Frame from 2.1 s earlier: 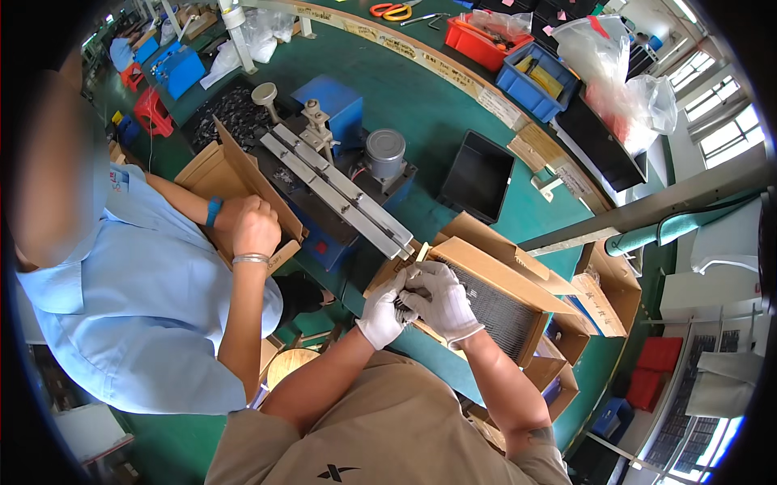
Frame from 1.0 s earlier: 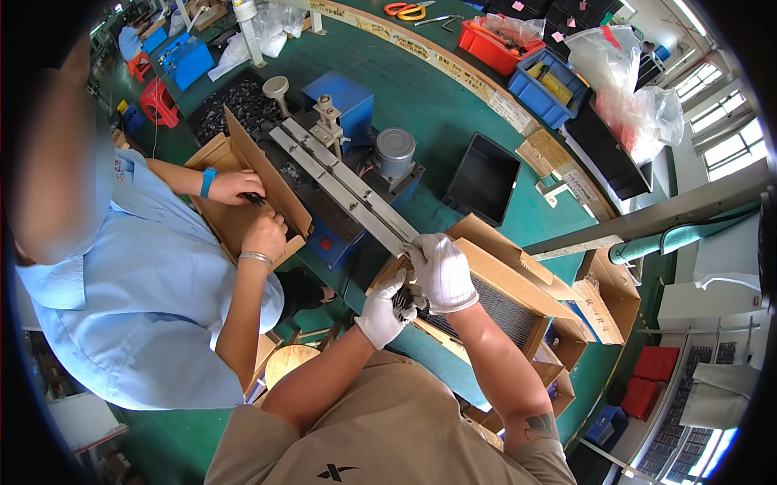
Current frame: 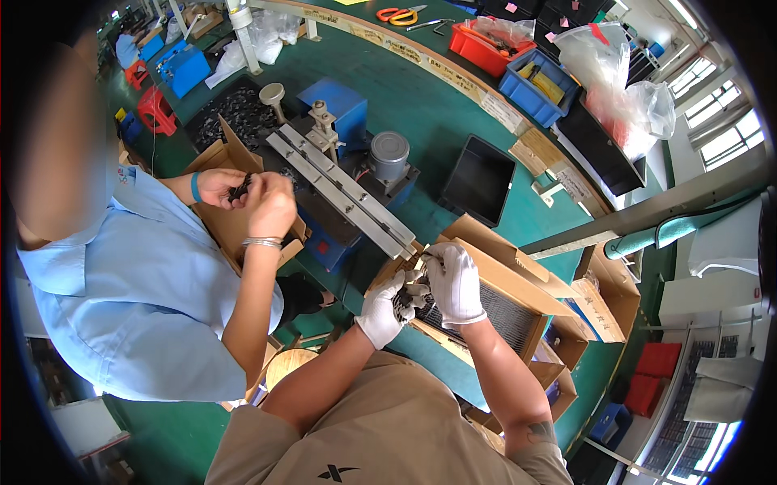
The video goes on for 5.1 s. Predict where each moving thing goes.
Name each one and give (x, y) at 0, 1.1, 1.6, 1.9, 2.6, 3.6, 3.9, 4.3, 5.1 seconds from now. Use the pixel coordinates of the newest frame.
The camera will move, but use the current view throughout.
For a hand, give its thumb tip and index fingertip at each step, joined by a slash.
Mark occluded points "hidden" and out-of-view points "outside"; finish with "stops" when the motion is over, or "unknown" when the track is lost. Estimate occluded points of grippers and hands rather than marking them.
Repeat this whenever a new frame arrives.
right hand: (432, 260)/(433, 255) (421, 275)/(425, 270) (412, 256)/(417, 251) (407, 260)/(417, 253) (424, 259)/(431, 255) (407, 296)/(413, 285) (425, 260)/(429, 260) (409, 257)/(416, 251) (420, 278)/(421, 277)

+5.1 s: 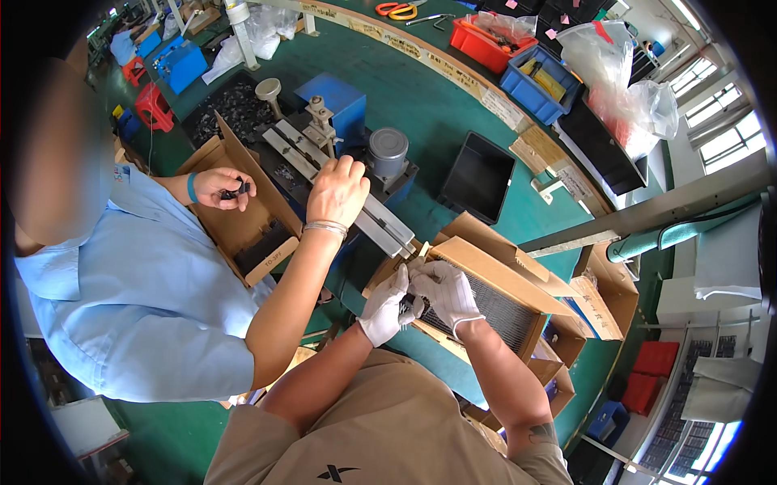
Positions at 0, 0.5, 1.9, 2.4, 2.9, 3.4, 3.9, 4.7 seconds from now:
left hand: (403, 270)/(423, 266) (387, 266)/(410, 269) (384, 264)/(409, 265) (392, 266)/(419, 267) (394, 269)/(414, 272) (391, 268)/(405, 274) (382, 264)/(405, 261) (406, 274)/(415, 278)
right hand: (419, 277)/(420, 276) (418, 258)/(417, 251) (411, 255)/(417, 249) (407, 301)/(407, 290) (427, 259)/(428, 256) (418, 257)/(420, 251) (405, 268)/(417, 255) (413, 292)/(419, 284)

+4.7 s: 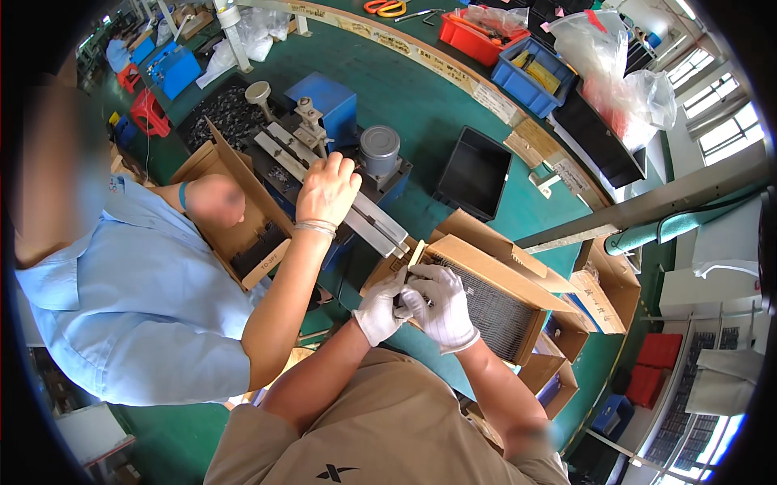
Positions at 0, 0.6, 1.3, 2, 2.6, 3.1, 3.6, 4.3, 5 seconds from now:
bunch of small black electronic components: (399, 302) (391, 300) (390, 300) (389, 296) (385, 293) hidden hidden hidden hidden
left hand: (402, 272)/(411, 277) (386, 261)/(411, 280) (382, 260)/(404, 263) (385, 264)/(405, 262) (378, 260)/(398, 256) (380, 258)/(407, 256) (377, 253)/(417, 257) (372, 260)/(408, 263) (444, 300)/(441, 264)
right hand: (408, 290)/(414, 283) (420, 255)/(418, 247) (405, 258)/(413, 250) (419, 261)/(420, 254) (399, 274)/(407, 262) (397, 301)/(397, 285) (404, 293)/(405, 280) (400, 249)/(404, 241) (469, 306)/(474, 304)

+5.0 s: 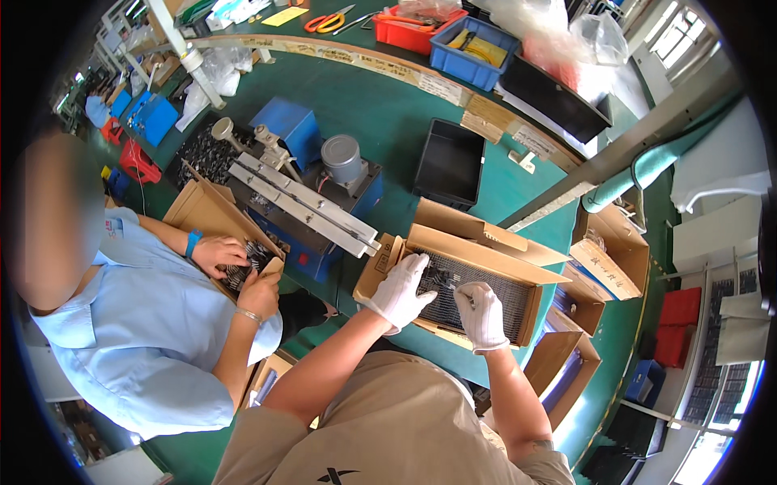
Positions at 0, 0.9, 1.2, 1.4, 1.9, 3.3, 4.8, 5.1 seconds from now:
bunch of small black electronic components: (437, 281) (437, 281) (437, 281) (426, 283) (398, 286) stops
left hand: (432, 291)/(424, 257) (418, 268)/(425, 253) (403, 249)/(407, 248) (399, 243)/(415, 254) (387, 257)/(392, 265) (384, 265)/(388, 273) stops
right hand: (459, 294)/(463, 291) (442, 274)/(443, 272) (437, 272)/(439, 270) (411, 274)/(412, 264) (402, 305)/(400, 283) (411, 301)/(408, 293) (399, 300)/(406, 297) (414, 292)/(416, 289)

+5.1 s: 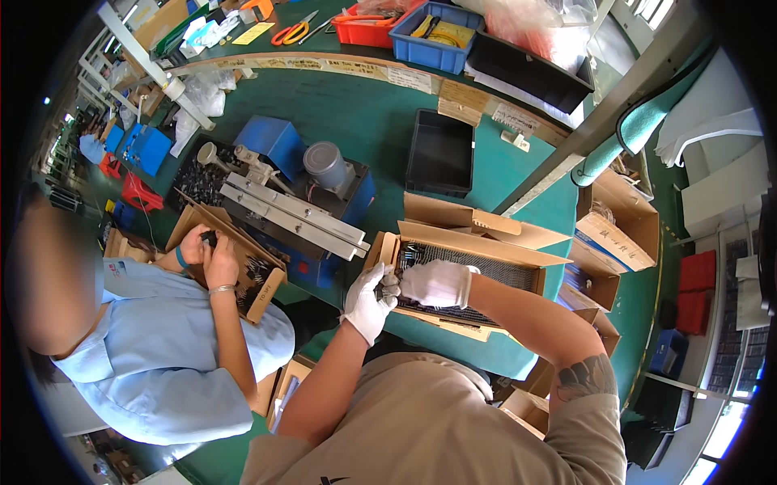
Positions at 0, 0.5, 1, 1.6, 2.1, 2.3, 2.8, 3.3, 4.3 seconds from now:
bunch of small black electronic components: (385, 290) (402, 278) (406, 282) (411, 289) (401, 289) (398, 292) (396, 298) (391, 300) (403, 299)
left hand: (379, 264)/(387, 272) (393, 249)/(418, 248) (396, 261)/(412, 258) (389, 259)/(416, 255) (389, 264)/(406, 266) (382, 268)/(399, 269) (380, 275)/(394, 272) (376, 278)/(393, 274) (393, 277)/(408, 273)
right hand: (414, 288)/(416, 285) (407, 288)/(401, 266) (426, 281)/(424, 260) (414, 283)/(403, 269) (406, 256)/(401, 250) (392, 244)/(385, 238) (381, 249)/(378, 242) (376, 251)/(373, 238) (401, 279)/(397, 266)

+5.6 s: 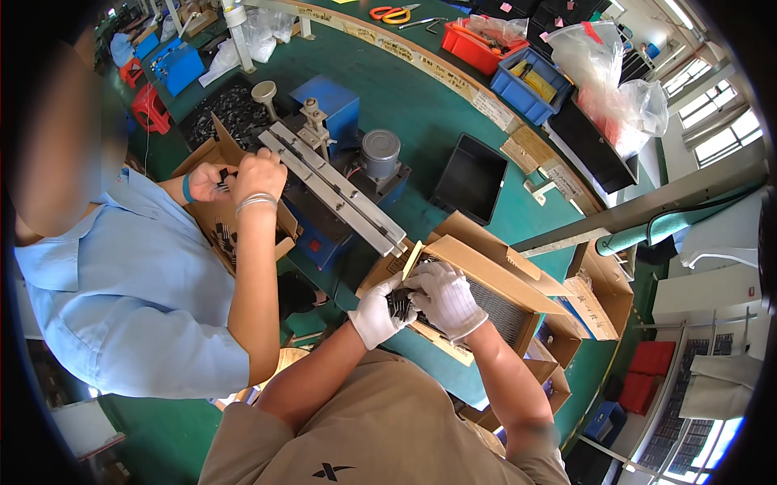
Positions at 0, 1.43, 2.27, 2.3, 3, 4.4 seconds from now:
left hand: (396, 272)/(410, 273) (383, 265)/(402, 266) (391, 269)/(409, 273) (391, 269)/(409, 273) (379, 263)/(400, 262) (380, 265)/(398, 263)
right hand: (419, 296)/(412, 283) (406, 259)/(409, 244) (420, 253)/(417, 242) (418, 253)/(415, 243) (399, 280)/(399, 263) (402, 258)/(403, 245)

